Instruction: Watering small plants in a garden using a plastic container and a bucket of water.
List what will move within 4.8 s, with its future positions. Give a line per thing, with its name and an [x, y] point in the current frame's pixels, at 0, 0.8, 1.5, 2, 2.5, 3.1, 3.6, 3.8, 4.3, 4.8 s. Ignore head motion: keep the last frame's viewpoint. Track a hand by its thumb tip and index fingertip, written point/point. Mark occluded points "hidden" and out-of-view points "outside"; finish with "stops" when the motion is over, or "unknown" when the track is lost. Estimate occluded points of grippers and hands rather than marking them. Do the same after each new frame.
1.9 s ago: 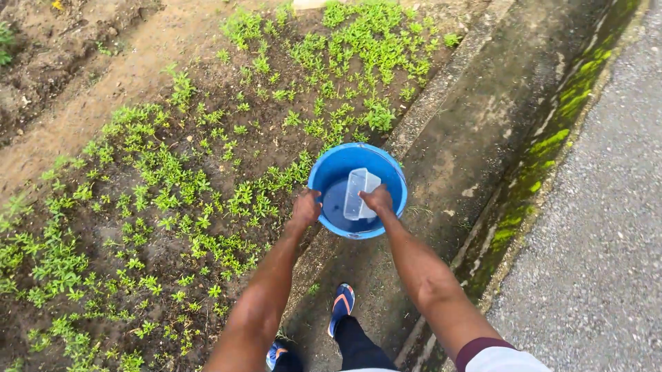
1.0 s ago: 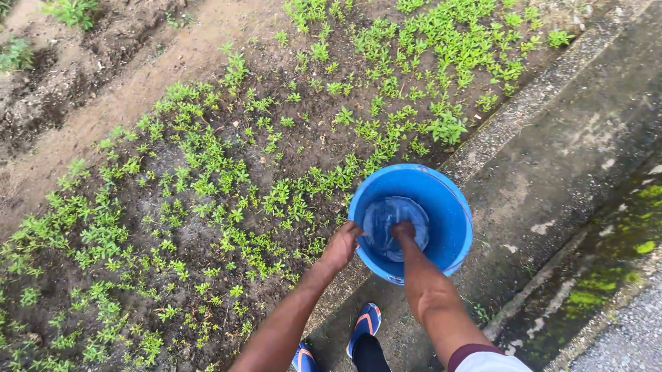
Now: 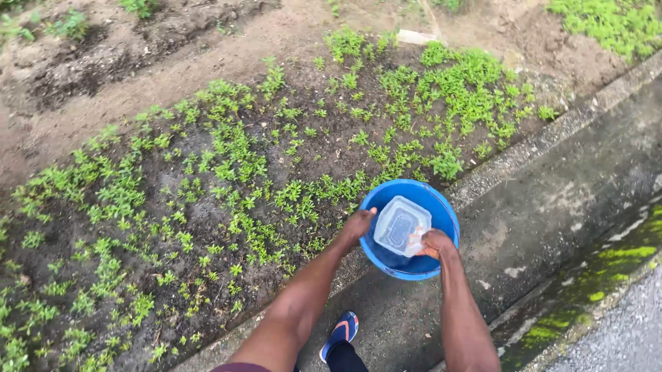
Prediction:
clear plastic container: [401, 226] [300, 244] [147, 273] [59, 311] outside outside outside outside outside outside
left hand: [376, 210]/[373, 216] [272, 231]/[285, 227] [114, 270]/[136, 261] [5, 329]/[32, 311] outside outside outside outside outside outside
right hand: [418, 241]/[410, 228] [321, 246]/[313, 241] [150, 274]/[162, 269] [34, 283]/[72, 291] outside/[6, 326] outside outside outside outside outside

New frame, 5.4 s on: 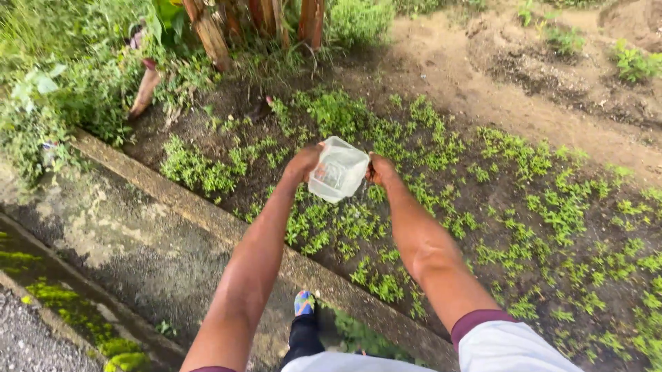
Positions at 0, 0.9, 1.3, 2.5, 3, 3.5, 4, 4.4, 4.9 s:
clear plastic container: [338, 169] [313, 144] [325, 142] [284, 107] [287, 164] [284, 149] [277, 127] [336, 166] [380, 176]
left hand: [322, 139]/[330, 150] [293, 123]/[303, 131] [314, 112]/[310, 120] [267, 85]/[266, 94] [261, 149]/[272, 151] [265, 165]/[269, 172] [254, 134]/[257, 135] [279, 187]/[281, 189] [353, 182]/[356, 189]
right hand: [371, 150]/[367, 161] [355, 133]/[356, 131] [354, 119]/[349, 129] [309, 89]/[307, 99] [298, 147]/[300, 156] [288, 148]/[295, 148] [289, 129]/[293, 131] [342, 171]/[346, 165] [388, 184]/[406, 177]

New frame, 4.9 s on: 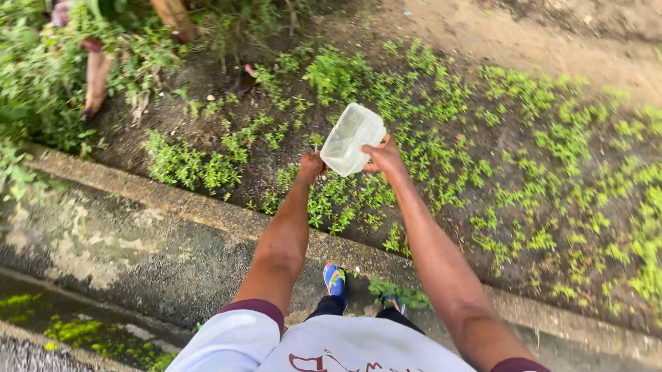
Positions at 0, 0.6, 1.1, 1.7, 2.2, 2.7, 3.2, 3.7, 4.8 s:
clear plastic container: [352, 139] [377, 174] [446, 164] [460, 135] [494, 145] [639, 237] outside outside outside
left hand: [324, 152]/[328, 158] [367, 158]/[364, 168] [463, 149]/[435, 139] [475, 133]/[453, 110] [494, 130]/[474, 123] [624, 224]/[621, 223] outside outside outside
right hand: [362, 146]/[376, 136] [412, 171]/[395, 181] [432, 159]/[428, 161] [451, 134]/[445, 144] [508, 148]/[524, 148] [653, 259]/[652, 252] outside outside outside

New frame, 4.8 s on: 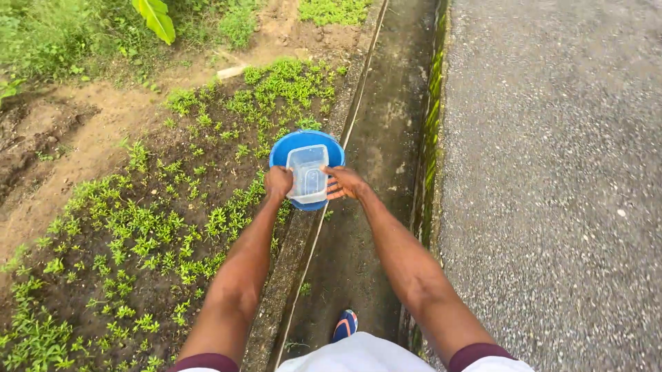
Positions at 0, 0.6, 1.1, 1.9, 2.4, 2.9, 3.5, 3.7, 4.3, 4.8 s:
clear plastic container: [307, 174] [319, 126] [320, 125] [326, 142] [317, 157] [312, 170] [311, 158] [308, 155] [303, 139] [306, 111]
left hand: [290, 169]/[287, 171] [303, 125]/[302, 127] [306, 128]/[302, 131] [310, 129]/[304, 124] [306, 120]/[301, 117] [303, 127]/[300, 125] [297, 147]/[286, 159] [289, 138]/[296, 151] [282, 125]/[290, 131] [284, 103]/[291, 109]
right hand: [321, 167]/[322, 174] [332, 116]/[335, 124] [326, 119]/[329, 123] [320, 145]/[336, 134] [311, 158]/[325, 148] [324, 165]/[316, 165] [321, 159]/[312, 156] [321, 157]/[312, 157] [315, 138]/[306, 140] [318, 101]/[315, 109]

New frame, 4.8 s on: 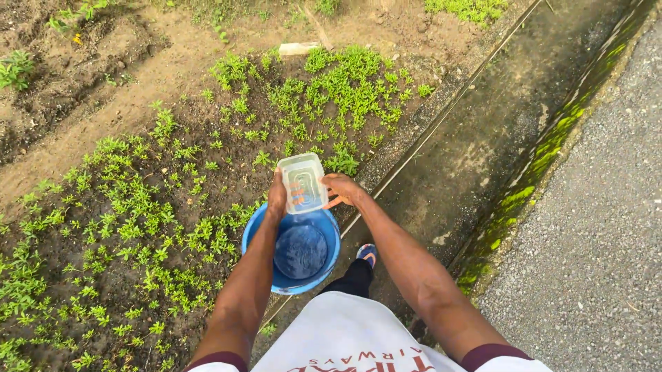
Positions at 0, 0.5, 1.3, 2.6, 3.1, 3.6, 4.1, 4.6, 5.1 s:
clear plastic container: [303, 183] [318, 145] [307, 68] outside outside outside outside outside outside
left hand: [276, 168]/[290, 170] [291, 134]/[303, 137] [279, 60]/[285, 64] outside outside outside outside outside outside
right hand: [320, 179]/[317, 183] [347, 137]/[341, 148] [344, 76]/[341, 85] outside/[347, 1] outside outside outside outside outside

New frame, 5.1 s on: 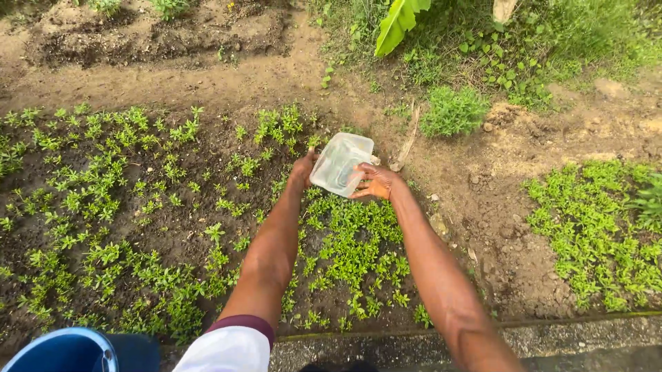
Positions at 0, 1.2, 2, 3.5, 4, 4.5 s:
clear plastic container: [341, 164] [346, 105] [345, 118] [363, 125] [369, 129] [374, 167]
left hand: [312, 147]/[326, 156] [292, 122]/[293, 127] [327, 109]/[333, 122] [347, 104]/[336, 116] [352, 112]/[345, 124] [347, 160]/[358, 166]
right hand: [356, 168]/[350, 170] [347, 108]/[352, 110] [362, 117]/[356, 130] [398, 133]/[393, 142] [402, 138]/[395, 145] [397, 178]/[392, 177]

